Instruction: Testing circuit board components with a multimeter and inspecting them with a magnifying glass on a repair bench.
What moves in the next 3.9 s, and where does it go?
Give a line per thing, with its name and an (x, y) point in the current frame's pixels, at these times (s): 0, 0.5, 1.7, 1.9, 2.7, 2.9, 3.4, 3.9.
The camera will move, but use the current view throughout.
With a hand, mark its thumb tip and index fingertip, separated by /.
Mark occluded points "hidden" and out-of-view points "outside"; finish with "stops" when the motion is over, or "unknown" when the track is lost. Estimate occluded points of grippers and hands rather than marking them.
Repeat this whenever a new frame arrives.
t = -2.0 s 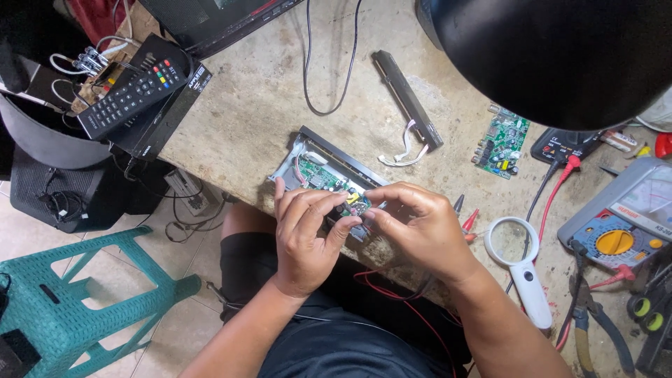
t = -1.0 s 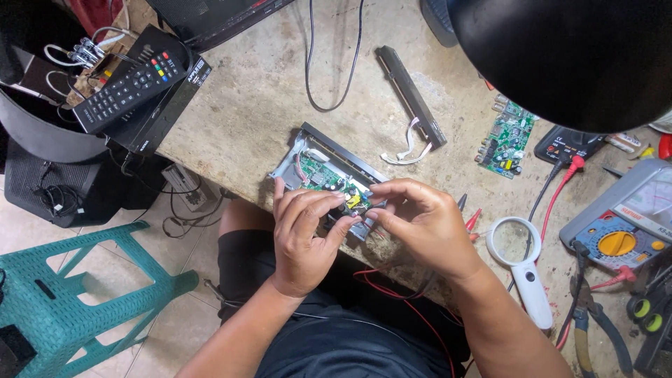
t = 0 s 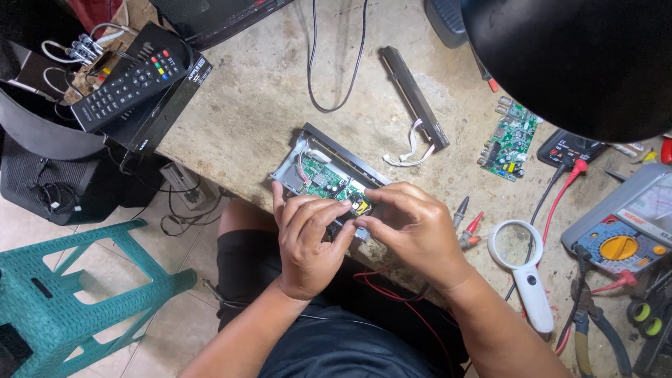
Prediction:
small green circuit board with yellow transformer: (358, 206) (361, 207) (365, 196) (367, 194) (375, 195) (374, 195) (378, 206) (394, 219)
left hand: (357, 216)/(351, 202) (353, 219)/(346, 198) (350, 197)/(357, 181) (349, 195)/(356, 181) (351, 187)/(356, 179) (351, 186)/(356, 181) (356, 189)/(353, 193) (358, 195)/(361, 192)
right hand: (358, 220)/(362, 194) (360, 215)/(363, 192) (384, 193)/(361, 184) (382, 200)/(374, 183) (388, 197)/(378, 182) (387, 199)/(376, 185) (389, 205)/(374, 197) (405, 219)/(395, 205)

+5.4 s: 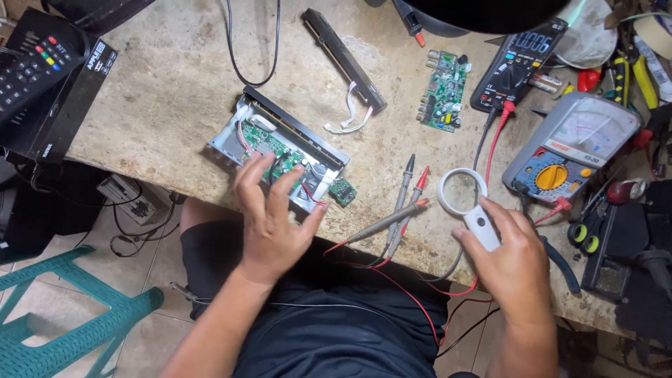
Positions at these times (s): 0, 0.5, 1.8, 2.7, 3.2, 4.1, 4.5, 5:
open set-top box chassis with green mainboard: (278, 147) (253, 131) (258, 128) stops
white magnifying glass: (474, 214) (486, 212) (359, 197) (359, 203) (361, 201) stops
left hand: (324, 198)/(299, 170) (301, 191)/(280, 171) (305, 179)/(304, 169) (305, 184)/(307, 171) (311, 179)/(305, 169) (319, 182)/(304, 168) stops
right hand: (458, 233)/(482, 200) (483, 227)/(504, 211) (365, 216)/(375, 184) (364, 223)/(378, 190) (367, 221)/(379, 188) (369, 220)/(383, 187) (371, 222)/(384, 189) (369, 226)/(386, 190)

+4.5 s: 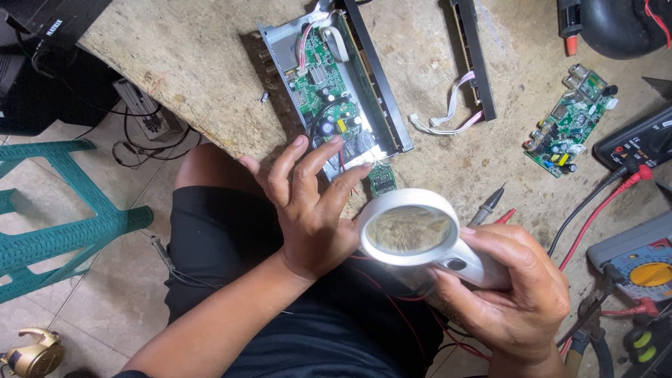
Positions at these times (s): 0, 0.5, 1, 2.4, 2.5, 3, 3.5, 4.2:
white magnifying glass: (444, 250) (444, 252) (447, 256) (436, 252) (435, 253) (439, 252) (462, 202) (442, 191)
left hand: (388, 197)/(370, 171) (385, 200)/(369, 171) (388, 199)/(371, 170) (372, 192)/(368, 178) (374, 195)/(367, 178) (373, 207)/(368, 178) (395, 212)/(367, 179) (370, 194)/(363, 180)
right hand: (430, 265)/(467, 235) (427, 269)/(469, 238) (426, 273)/(472, 242) (424, 270)/(456, 236) (423, 271)/(457, 237) (424, 272)/(459, 238) (437, 217)/(436, 172) (396, 194)/(403, 189)

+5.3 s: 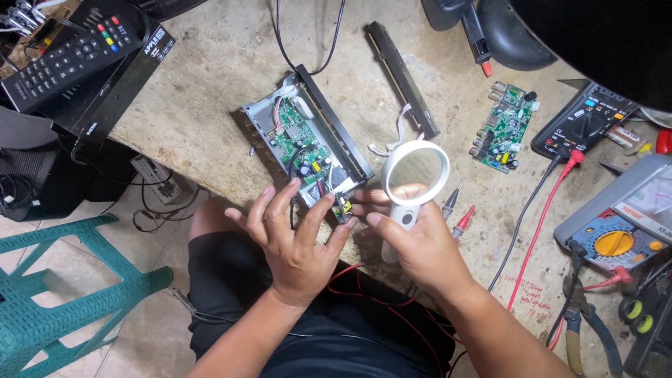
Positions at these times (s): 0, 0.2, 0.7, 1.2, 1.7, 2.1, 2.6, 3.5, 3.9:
small green circuit board with yellow transformer: (342, 208) (342, 208) (341, 207) (344, 210) (347, 210) (352, 208) (353, 206) (355, 196) (355, 196)
white magnifying glass: (406, 204) (403, 206) (402, 210) (403, 210) (402, 209) (396, 207) (402, 197) (388, 241) (380, 250)
left hand: (351, 217)/(332, 202) (343, 213)/(333, 203) (342, 212)/(331, 200) (349, 216)/(332, 199) (348, 211)/(336, 201) (347, 213)/(345, 197) (353, 217)/(334, 199) (337, 223)/(339, 196) (339, 207)/(343, 196)
right hand: (370, 217)/(367, 197) (369, 221)/(363, 198) (367, 226)/(370, 199) (369, 225)/(369, 203) (369, 222)/(382, 207) (360, 220)/(372, 201) (366, 212)/(370, 197) (369, 251)/(378, 241) (364, 259)/(378, 254)

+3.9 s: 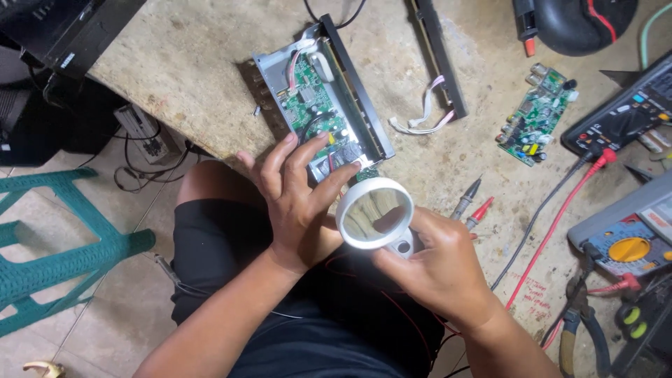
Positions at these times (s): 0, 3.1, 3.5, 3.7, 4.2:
white magnifying glass: (393, 235) (536, 276) stops
paintbrush with yellow and red handle: hidden outside outside outside (403, 257)
left hand: (356, 185)/(360, 174) (322, 246)/(300, 217) (370, 197)/(356, 167) (374, 204)/(363, 176) (361, 178)/(355, 168)
right hand: (375, 244)/(390, 240) outside outside outside (418, 276)/(418, 255)

